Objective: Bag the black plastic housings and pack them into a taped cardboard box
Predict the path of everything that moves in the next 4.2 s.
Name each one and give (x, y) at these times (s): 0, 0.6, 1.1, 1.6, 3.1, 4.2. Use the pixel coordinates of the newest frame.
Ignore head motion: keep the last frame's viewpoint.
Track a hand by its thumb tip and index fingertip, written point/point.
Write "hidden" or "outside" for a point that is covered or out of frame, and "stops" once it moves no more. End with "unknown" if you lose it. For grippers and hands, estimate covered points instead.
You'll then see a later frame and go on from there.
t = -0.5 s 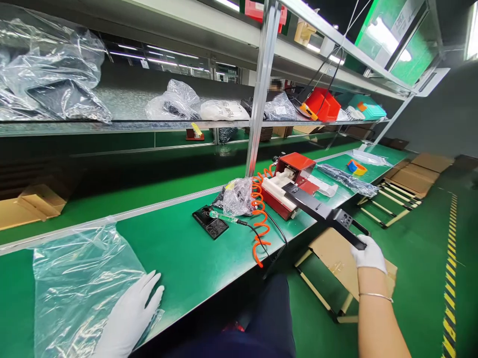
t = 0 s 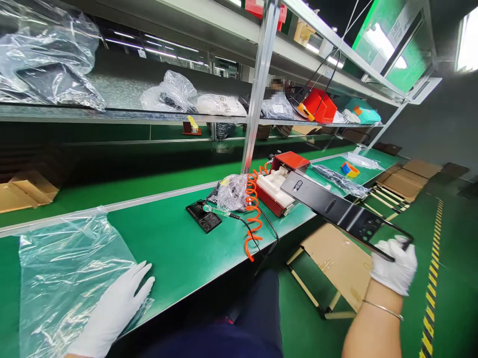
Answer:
black plastic housing: (338, 211) (209, 251) (61, 243) (12, 245) (58, 233) (78, 246)
left hand: (149, 280)/(150, 267) (197, 297)/(201, 279) (18, 270)/(59, 264) (40, 264)/(44, 274) (57, 260)/(66, 268) (51, 252)/(100, 234)
right hand: (389, 240)/(398, 242) (252, 161)/(249, 148) (99, 297)/(138, 250) (119, 284)/(137, 255) (132, 264)/(149, 243) (125, 308)/(148, 297)

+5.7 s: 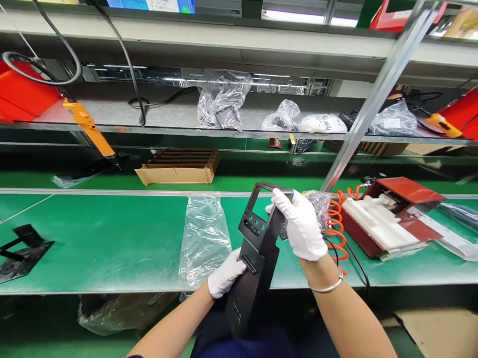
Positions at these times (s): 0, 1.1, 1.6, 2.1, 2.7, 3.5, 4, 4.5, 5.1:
black plastic housing: (255, 259) (258, 269) (256, 269) (252, 262) (247, 256) (255, 229) (269, 234) (253, 232) (216, 277)
left hand: (251, 262)/(260, 253) (250, 270)/(258, 264) (248, 270)/(256, 265) (241, 262)/(251, 255) (239, 246)/(246, 250) (222, 236)/(219, 233) (225, 237)/(222, 220) (195, 231)/(178, 208) (142, 221)/(172, 215)
right hand: (274, 189)/(272, 198) (270, 196)/(267, 209) (272, 195)/(264, 209) (283, 189)/(260, 201) (297, 196)/(265, 197) (286, 228)/(288, 211) (319, 228)/(319, 226) (319, 234)/(315, 237) (234, 301)/(230, 283)

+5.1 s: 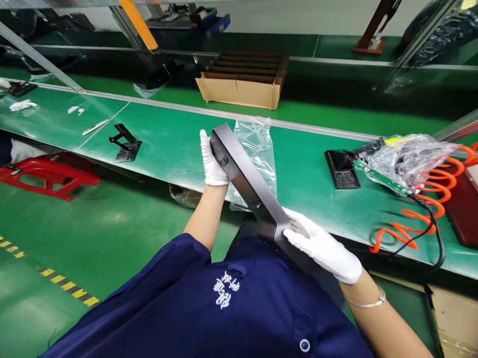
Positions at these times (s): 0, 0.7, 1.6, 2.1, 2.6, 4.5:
black plastic housing: (265, 206) (269, 208) (284, 207) (334, 218) (317, 204) (341, 197)
left hand: (196, 133)/(223, 135) (221, 133)/(242, 141) (209, 114)/(228, 131) (309, 122)/(306, 145) (247, 131)/(253, 149) (248, 186)/(246, 172)
right hand: (285, 233)/(278, 214) (278, 221)/(283, 233) (304, 257)/(305, 247) (353, 270)/(319, 261) (396, 270)/(373, 273) (404, 256)/(403, 254)

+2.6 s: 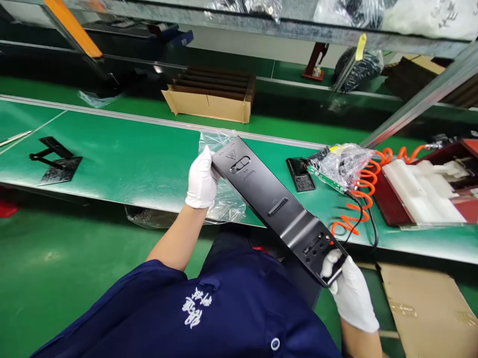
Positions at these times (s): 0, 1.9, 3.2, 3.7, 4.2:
black plastic housing: (276, 208) (298, 198) hidden hidden hidden
clear plastic bag: (223, 184) (220, 177) hidden (208, 166) (223, 165)
left hand: (205, 143)/(212, 160) (217, 196)/(214, 183) unknown
right hand: (342, 256)/(329, 261) (345, 242)/(346, 241) unknown

